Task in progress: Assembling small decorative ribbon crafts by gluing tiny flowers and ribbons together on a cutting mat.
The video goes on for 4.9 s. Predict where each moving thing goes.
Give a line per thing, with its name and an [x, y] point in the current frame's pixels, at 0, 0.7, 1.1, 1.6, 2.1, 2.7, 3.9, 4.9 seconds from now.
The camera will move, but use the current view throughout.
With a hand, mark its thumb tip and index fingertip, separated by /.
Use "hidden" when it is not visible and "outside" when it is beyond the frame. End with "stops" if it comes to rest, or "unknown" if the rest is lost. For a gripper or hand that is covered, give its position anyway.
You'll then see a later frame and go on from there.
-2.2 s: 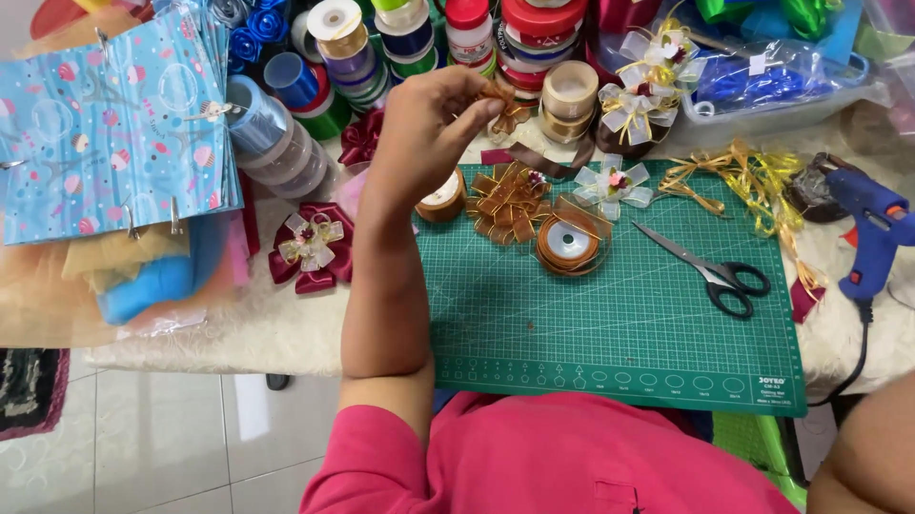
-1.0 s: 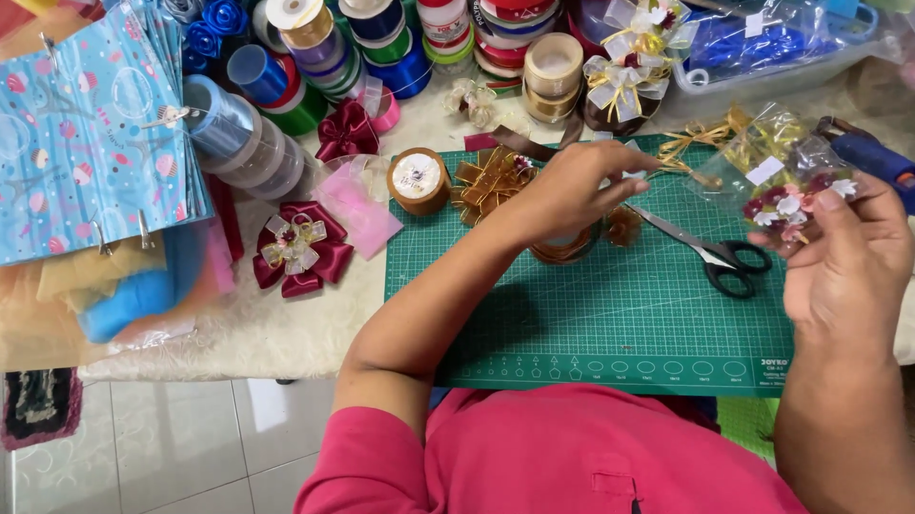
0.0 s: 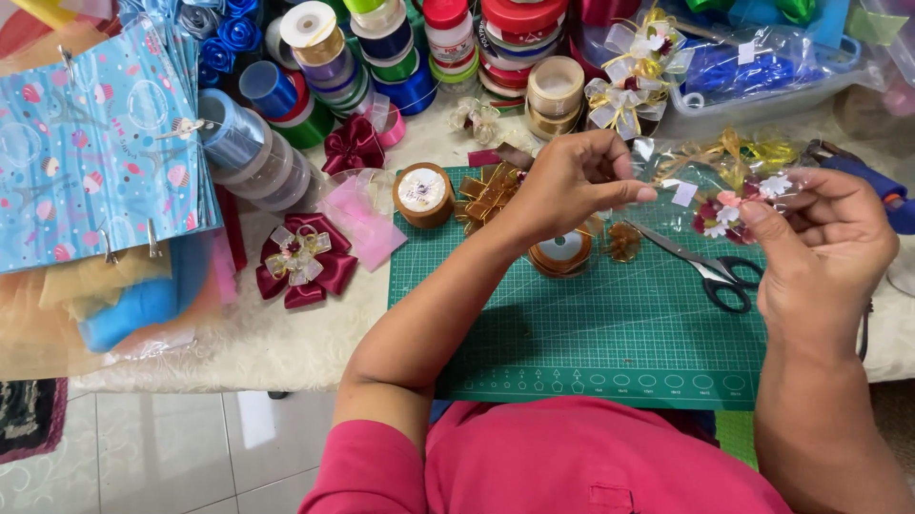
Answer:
clear plastic bag of tiny flowers: [712, 193] [713, 194] [713, 205] [758, 281] [668, 322] [656, 305] [702, 253] [666, 268]
tiny pink, white and maroon flower cluster: hidden hidden hidden hidden hidden hidden [650, 256] [589, 249]
left hand: [652, 197]/[626, 187] [650, 194]/[634, 187] [650, 208]/[635, 203] [684, 295]/[684, 292] [615, 340]/[603, 320] [608, 325]/[588, 307] [600, 313]/[594, 283] [653, 281]/[641, 292]
right hand: [738, 200]/[790, 179] [736, 203]/[782, 172] [721, 221]/[749, 189] [778, 296]/[795, 264] [697, 328]/[693, 300] [691, 314]/[695, 286] [694, 258]/[715, 243] [669, 282]/[689, 277]

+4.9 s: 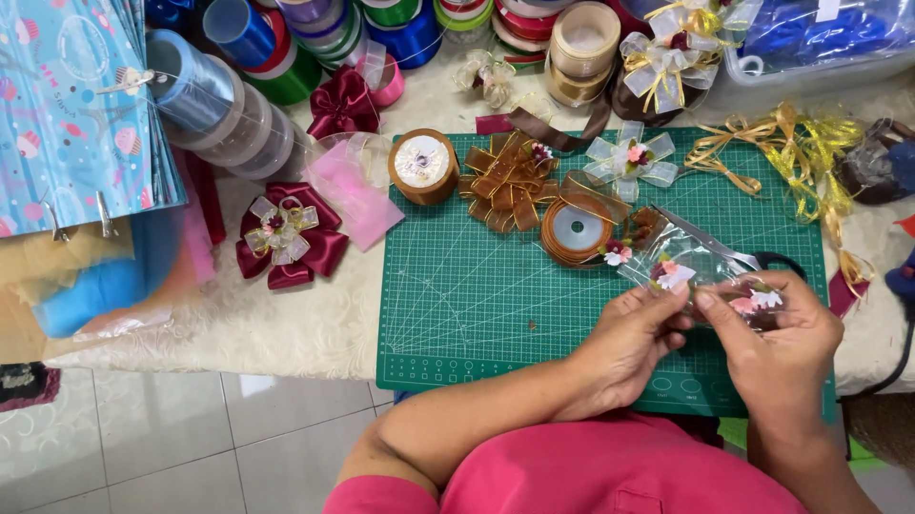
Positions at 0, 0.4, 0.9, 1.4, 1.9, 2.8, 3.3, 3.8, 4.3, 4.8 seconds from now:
clear plastic bag of tiny flowers: [703, 274] [703, 291] [712, 293] [716, 293] [722, 311] [698, 328] [709, 298] stops
tiny pink, white and maroon flower cluster: [668, 274] [667, 284] [663, 280] [662, 281] [666, 302] [636, 322] [654, 287] [655, 285] stops
left hand: [686, 287]/[670, 298] [707, 303]/[707, 302] [681, 283]/[676, 288] [680, 290]/[664, 264] [680, 320]/[677, 301] [662, 338]/[653, 331] [664, 301]/[636, 272] [661, 302]/[637, 285] [660, 300]/[632, 287] [660, 300]/[636, 270]
right hand: [705, 290]/[730, 287] [707, 300]/[729, 294] [714, 302]/[736, 297] [719, 302]/[744, 298] [728, 324]/[746, 310] [705, 336]/[717, 317] [714, 308]/[731, 304] stops

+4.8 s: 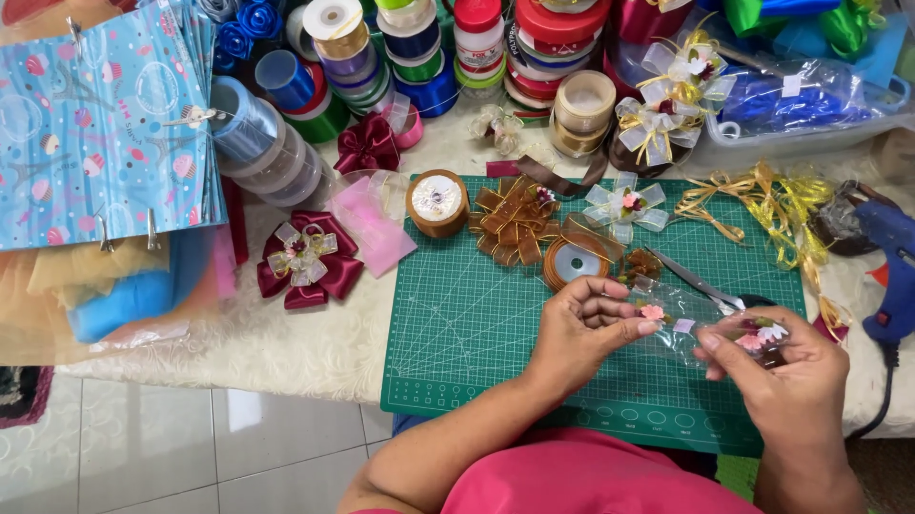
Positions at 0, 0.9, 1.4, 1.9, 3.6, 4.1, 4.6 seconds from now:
clear plastic bag of tiny flowers: [698, 326] [701, 323] [711, 317] [712, 304] hidden hidden hidden
tiny pink, white and maroon flower cluster: [650, 314] [653, 313] [681, 306] [676, 303] [605, 323] stops
left hand: [649, 328]/[628, 300] [635, 310]/[623, 314] [646, 316]/[638, 322] [644, 328]/[634, 306] [614, 325]/[617, 313] [470, 266]/[469, 264] [564, 271]/[556, 256]
right hand: [701, 333]/[718, 332] [702, 330]/[720, 330] [709, 320]/[729, 316] [712, 313]/[737, 307] unknown

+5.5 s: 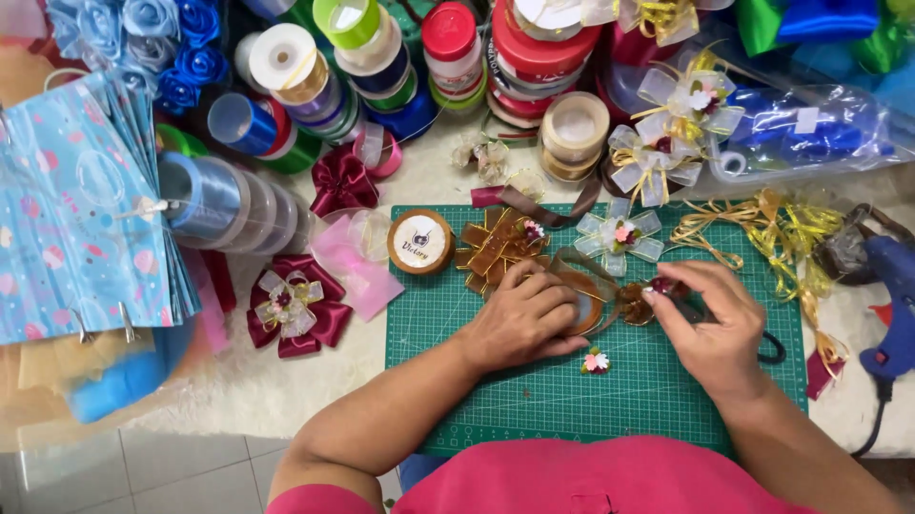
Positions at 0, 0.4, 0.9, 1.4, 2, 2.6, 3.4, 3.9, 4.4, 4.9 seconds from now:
small brown organza ribbon bow: [635, 303] [635, 303] [635, 303] [636, 355] [615, 389] [611, 384] [594, 405] [592, 396] [586, 381] [590, 381]
left hand: [592, 342]/[566, 316] [590, 370]/[566, 320] [578, 349]/[575, 337] [623, 413]/[608, 366] [604, 392]/[590, 377] [600, 379]/[585, 376] [611, 429]/[584, 392] [598, 402]/[579, 367] [583, 389]/[559, 355] [602, 408]/[581, 361]
right hand: [648, 290]/[662, 269] [661, 278]/[666, 259] [671, 311]/[666, 296] [641, 369]/[647, 379] [608, 426]/[635, 404] [618, 396]/[632, 373] [609, 421]/[611, 414] [613, 413]/[611, 413] [600, 398]/[603, 401] [598, 385]/[617, 385]

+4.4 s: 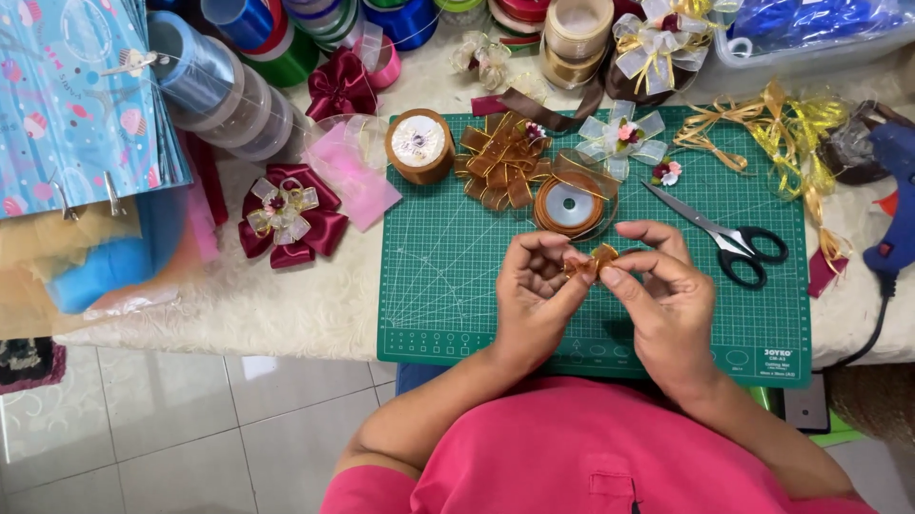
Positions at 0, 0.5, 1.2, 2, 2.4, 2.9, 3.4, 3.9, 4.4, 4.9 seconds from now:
small brown organza ribbon bow: [590, 264] [595, 267] [603, 288] [599, 268] [597, 275] [592, 279] [590, 278] [599, 285] stops
left hand: [587, 271]/[563, 239] [607, 286]/[586, 245] [606, 289]/[604, 273] [598, 276]/[587, 268] [583, 261]/[588, 267] [584, 270]/[582, 260] [581, 271]/[578, 276] [588, 282]/[585, 284] [585, 282]/[580, 284] [591, 287]/[584, 287]
right hand: [606, 268]/[609, 273] [603, 263]/[623, 262] [604, 287]/[618, 241] [600, 283]/[617, 265] [607, 281]/[612, 279] [600, 282]/[599, 287] [591, 278]/[591, 283] [591, 293]/[591, 286] [603, 307]/[601, 302] [598, 302]/[595, 297]

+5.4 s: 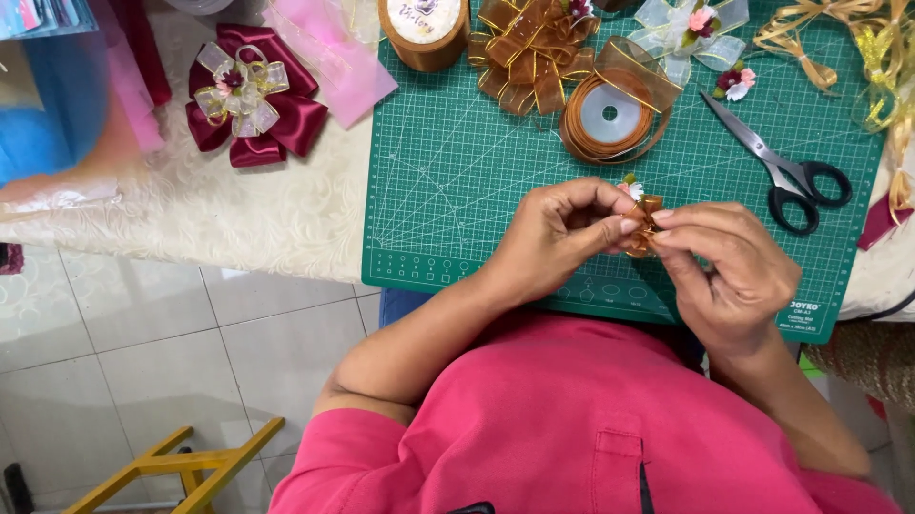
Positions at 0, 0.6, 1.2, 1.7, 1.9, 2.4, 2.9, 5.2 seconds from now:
small brown organza ribbon bow: [642, 228] [650, 237] [648, 222] [637, 220] [643, 216] [645, 215] [635, 221] [619, 200]
left hand: [634, 224]/[638, 219] [636, 232]/[652, 215] [636, 224]/[621, 176] [627, 220]/[613, 172] [626, 218]/[613, 170] [637, 236]/[621, 174] [623, 216]/[603, 171] [604, 196]/[582, 144]
right hand: [653, 234]/[662, 236] [654, 232]/[671, 223] [654, 219]/[677, 195] [650, 214]/[665, 192] [631, 233]/[659, 198] [644, 220]/[672, 196] [639, 221]/[665, 193] unknown

